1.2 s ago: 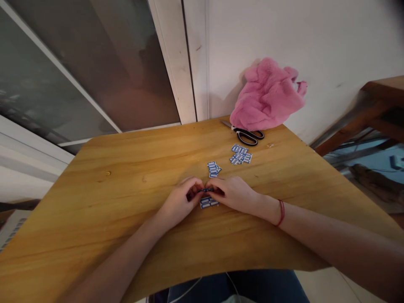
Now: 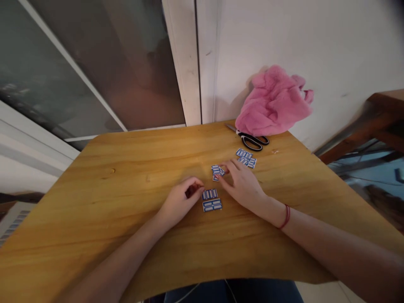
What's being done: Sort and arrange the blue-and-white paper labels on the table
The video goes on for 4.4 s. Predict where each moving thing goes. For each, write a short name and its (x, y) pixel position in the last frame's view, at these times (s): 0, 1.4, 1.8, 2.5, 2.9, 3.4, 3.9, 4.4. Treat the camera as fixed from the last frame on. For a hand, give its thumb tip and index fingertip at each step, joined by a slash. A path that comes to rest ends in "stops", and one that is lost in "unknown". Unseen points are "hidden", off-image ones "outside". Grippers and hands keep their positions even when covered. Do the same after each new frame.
small bunch of blue-and-white labels: (218, 173) (208, 177) (208, 178) (207, 176) (206, 176) (205, 174) (209, 176) (208, 177)
left hand: (203, 189)/(203, 192) (200, 182)/(203, 172) (199, 182)/(203, 170) (208, 179)/(206, 176) (208, 180)/(208, 177) (205, 175)/(202, 172) (207, 179)/(204, 179) (206, 179)/(206, 179)
right hand: (217, 177)/(218, 169) (216, 180)/(210, 169) (218, 180)/(212, 170) (215, 174)/(213, 172) (208, 180)/(209, 176) (209, 181)/(212, 178) (216, 178)/(213, 179) (212, 181)/(211, 179)

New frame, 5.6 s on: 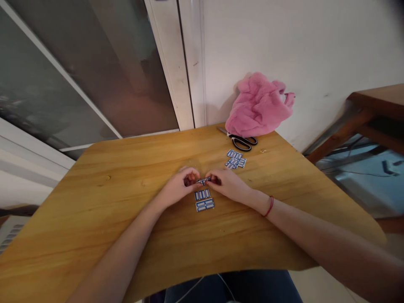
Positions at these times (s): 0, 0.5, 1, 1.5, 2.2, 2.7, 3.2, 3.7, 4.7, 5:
large bunch of blue-and-white labels: (235, 160) (235, 160) (235, 160) (235, 160) (234, 158) (234, 159) (234, 160) (233, 160) (230, 160) (227, 159)
left hand: (203, 185)/(200, 181) (202, 185)/(198, 180) (199, 183)/(198, 182) (196, 184)/(195, 184) (193, 174)/(192, 172) (194, 178)/(193, 173) stops
right hand: (207, 183)/(206, 182) (206, 184)/(205, 183) (207, 182)/(206, 183) (203, 183)/(206, 183) (229, 159)/(238, 149) (230, 161)/(237, 154) (228, 161)/(235, 156) (229, 171)/(236, 162) (227, 166)/(235, 163) (226, 168)/(231, 162)

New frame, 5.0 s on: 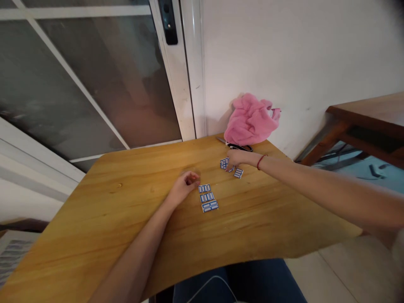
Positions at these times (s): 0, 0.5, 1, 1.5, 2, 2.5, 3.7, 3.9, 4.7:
large bunch of blue-and-white labels: (227, 165) (238, 169) (238, 171) (237, 170) (221, 160) (199, 170) (201, 167) (200, 168) (201, 171)
left hand: (199, 182)/(198, 179) (199, 182)/(198, 179) (199, 182)/(198, 179) (199, 181)/(198, 178) (197, 176)/(194, 172) (195, 175)/(194, 176) (198, 173)/(196, 174) (196, 175)/(195, 175) (200, 174)/(200, 172)
right hand: (227, 173)/(231, 168) (243, 177)/(237, 171) (241, 176)/(238, 173) (244, 180)/(236, 171) (218, 169)/(221, 164) (201, 174)/(198, 172) (195, 166)/(198, 168) (194, 168)/(198, 169) (201, 164)/(202, 169)

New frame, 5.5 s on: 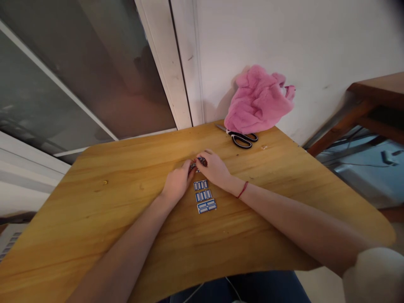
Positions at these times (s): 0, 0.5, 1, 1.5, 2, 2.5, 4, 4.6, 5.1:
left hand: (195, 169)/(194, 165) (196, 169)/(193, 169) (196, 169)/(194, 169) (196, 169)/(195, 168) (197, 169)/(196, 167) (196, 169)/(196, 169) (196, 172)/(189, 173) (196, 169)/(195, 172) (195, 170)/(194, 167)
right hand: (198, 160)/(196, 162) (201, 159)/(201, 161) (206, 160)/(204, 166) (207, 160)/(204, 163) (200, 159)/(199, 159) (204, 159)/(204, 161) (203, 166)/(203, 166) (202, 173)/(201, 167) (199, 169)/(199, 166)

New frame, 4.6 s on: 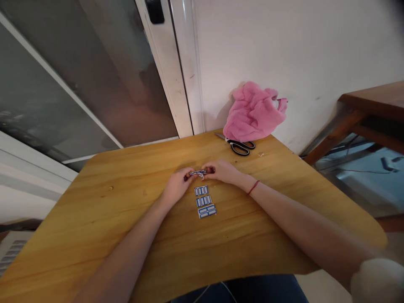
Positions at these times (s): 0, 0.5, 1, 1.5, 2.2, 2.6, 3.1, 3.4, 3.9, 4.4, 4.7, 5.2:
left hand: (197, 176)/(196, 178) (196, 176)/(194, 173) (196, 176)/(194, 173) (194, 176)/(195, 175) (194, 176)/(194, 175) (195, 171)/(194, 176) stops
right hand: (202, 179)/(201, 173) (199, 176)/(199, 172) (199, 174)/(200, 173) (199, 175)/(200, 173) (198, 175)/(201, 172) (197, 171)/(201, 176) (196, 168)/(200, 176) (196, 168)/(196, 175) (197, 166)/(199, 175) (196, 167)/(199, 176) (197, 168)/(203, 178) (196, 169)/(206, 182)

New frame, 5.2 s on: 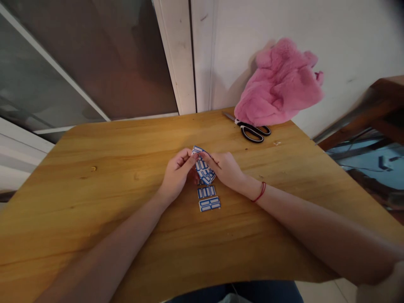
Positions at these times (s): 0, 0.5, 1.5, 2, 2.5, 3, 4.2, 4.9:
large bunch of blue-and-white labels: (203, 166) (203, 168) (208, 159) (211, 156) (210, 155) (210, 155) (220, 145) (219, 146)
left hand: (200, 155)/(198, 162) (194, 151)/(196, 160) (213, 169)/(206, 166) (207, 160)/(205, 168) (210, 163)/(207, 175) (210, 162)/(203, 170) (221, 195)/(217, 184) (219, 179)/(216, 182)
right hand: (201, 155)/(212, 170) (201, 157)/(206, 173) (209, 147)/(216, 166) (212, 143)/(218, 162) (211, 143)/(215, 160) (211, 143)/(216, 160) (222, 133)/(223, 151) (221, 134)/(223, 152)

